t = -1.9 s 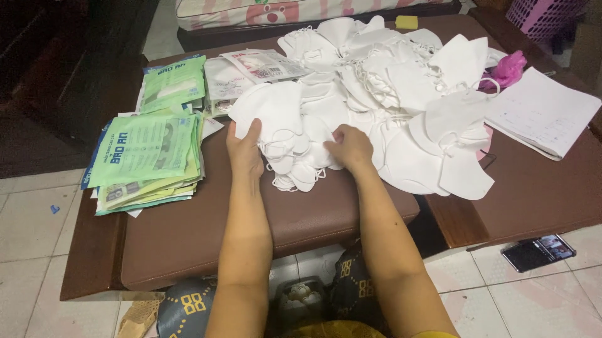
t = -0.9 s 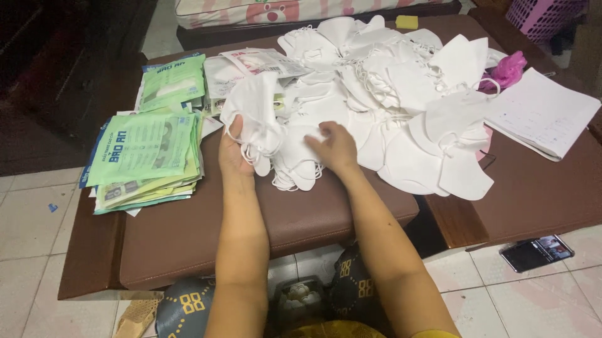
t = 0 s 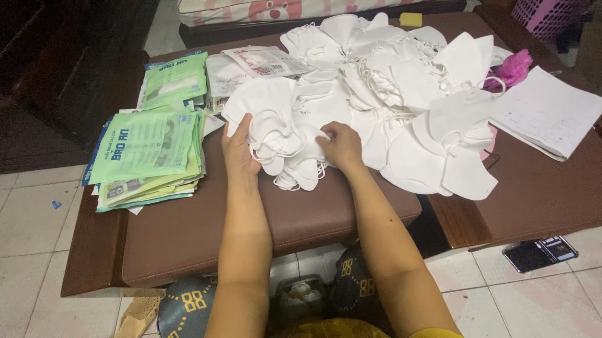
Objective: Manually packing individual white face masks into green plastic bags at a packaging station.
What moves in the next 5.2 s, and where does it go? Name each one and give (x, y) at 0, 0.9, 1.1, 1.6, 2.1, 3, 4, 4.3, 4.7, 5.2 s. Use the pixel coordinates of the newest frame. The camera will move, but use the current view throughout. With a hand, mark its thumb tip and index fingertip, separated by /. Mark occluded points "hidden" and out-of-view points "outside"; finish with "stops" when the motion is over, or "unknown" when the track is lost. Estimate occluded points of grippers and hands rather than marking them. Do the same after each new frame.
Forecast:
stack of white face masks: (262, 118) (271, 127) (288, 133) (265, 121) (263, 119) (266, 120) (271, 124) (280, 127) (293, 140) (274, 126)
white face mask: (309, 146) (340, 111) (316, 116) hidden hidden hidden hidden hidden hidden hidden
white face mask: hidden hidden hidden (310, 148) (335, 119) hidden hidden hidden hidden hidden
white face mask: hidden hidden hidden hidden hidden (313, 140) (327, 122) (335, 99) (298, 129) hidden
left hand: (251, 114)/(238, 105) (259, 129)/(260, 115) (272, 114)/(279, 118) (257, 120)/(225, 99) (253, 123)/(252, 112) (255, 114)/(244, 108) (257, 123)/(221, 96) (267, 125)/(268, 114) (282, 121)/(279, 121) (258, 114)/(255, 113)
right hand: (320, 138)/(323, 131) (364, 109)/(374, 101) (343, 111)/(357, 100) (313, 147)/(325, 129) (361, 109)/(364, 107) (320, 141)/(327, 132) (354, 121)/(354, 122) (357, 112)/(357, 111) (322, 122)/(327, 113) (322, 140)/(327, 134)

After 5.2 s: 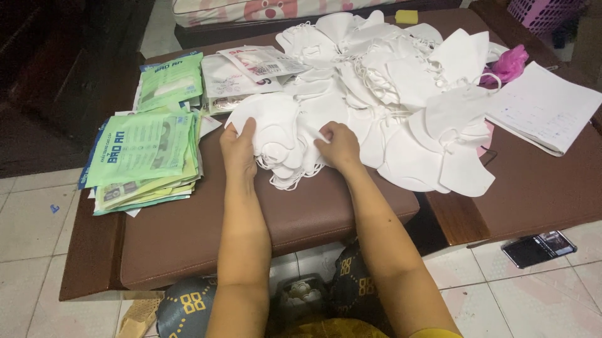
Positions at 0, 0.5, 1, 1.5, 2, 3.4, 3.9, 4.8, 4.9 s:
stack of white face masks: (269, 127) (292, 136) (263, 122) (264, 128) (299, 138) (295, 141) (260, 127) (298, 137) (299, 137)
white face mask: (311, 139) (301, 124) hidden hidden hidden hidden hidden hidden hidden
white face mask: hidden hidden (306, 145) (316, 128) (306, 121) hidden hidden hidden hidden
white face mask: hidden hidden hidden hidden hidden hidden (302, 145) (302, 132) hidden
left hand: (253, 114)/(250, 114) (274, 126)/(268, 108) (237, 112)/(241, 114) (238, 112)/(239, 114) (268, 116)/(274, 119) (282, 119)/(279, 122) (235, 110)/(248, 105) (285, 123)/(284, 125) (284, 123)/(282, 124)
right hand: (318, 140)/(323, 134) (328, 115)/(331, 111) (310, 134)/(318, 121) (342, 114)/(345, 110) (338, 110)/(342, 104) (325, 115)/(325, 109) (307, 146)/(322, 121) (330, 112)/(332, 111) (342, 110)/(338, 113)

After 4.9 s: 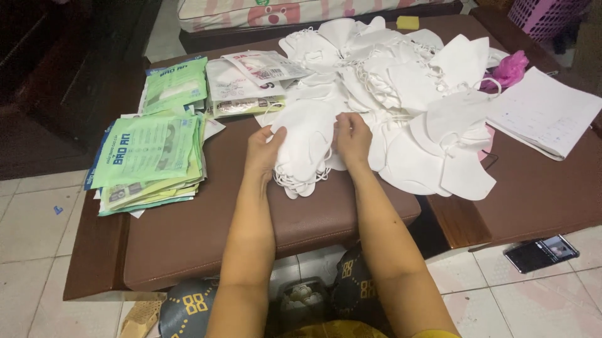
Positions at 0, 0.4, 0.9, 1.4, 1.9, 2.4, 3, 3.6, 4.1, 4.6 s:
stack of white face masks: (301, 140) (296, 140) (301, 138) (302, 137) (283, 127) (301, 139) (261, 120) (258, 121) (286, 136) (267, 128)
white face mask: hidden hidden (346, 97) (306, 125) hidden hidden hidden hidden hidden hidden
white face mask: hidden hidden hidden hidden (331, 117) (304, 124) hidden hidden hidden hidden
white face mask: hidden hidden hidden hidden hidden hidden (303, 146) (315, 129) (291, 129) hidden
left hand: (286, 126)/(285, 127) (277, 123)/(277, 124) (285, 123)/(284, 125) (287, 123)/(283, 122) (265, 124)/(233, 103) (285, 117)/(288, 117) (247, 121)/(243, 112) (244, 124)/(242, 116) (278, 123)/(272, 117) (252, 120)/(230, 104)
right hand: (344, 113)/(340, 116) (329, 141)/(330, 136) (360, 110)/(361, 109) (331, 121)/(335, 123) (355, 113)/(361, 110) (331, 117)/(332, 113) (320, 144)/(316, 143) (339, 125)/(338, 120) (312, 126)/(317, 117) (315, 147)/(314, 142)

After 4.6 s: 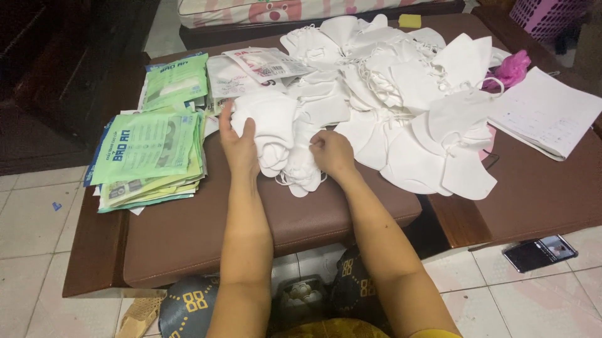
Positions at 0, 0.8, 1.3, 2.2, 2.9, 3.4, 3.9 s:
stack of white face masks: (266, 127) (262, 124) (252, 123) (257, 124) (275, 135) (264, 126) (265, 125)
white face mask: (303, 150) (304, 148) (309, 129) hidden hidden hidden hidden
white face mask: hidden hidden hidden (300, 153) (304, 120) hidden hidden
white face mask: hidden hidden hidden hidden hidden (306, 156) (320, 131)
left hand: (251, 119)/(229, 102) (249, 115)/(242, 112) (238, 121)/(206, 104) (240, 121)/(228, 107) (253, 110)/(266, 113) (248, 120)/(221, 102) (250, 126)/(256, 116)
right hand: (314, 147)/(313, 141) (312, 138)/(315, 125) (328, 128)/(327, 125) (306, 154)/(307, 139) (321, 118)/(320, 111) (310, 149)/(319, 129) (345, 116)/(345, 111)

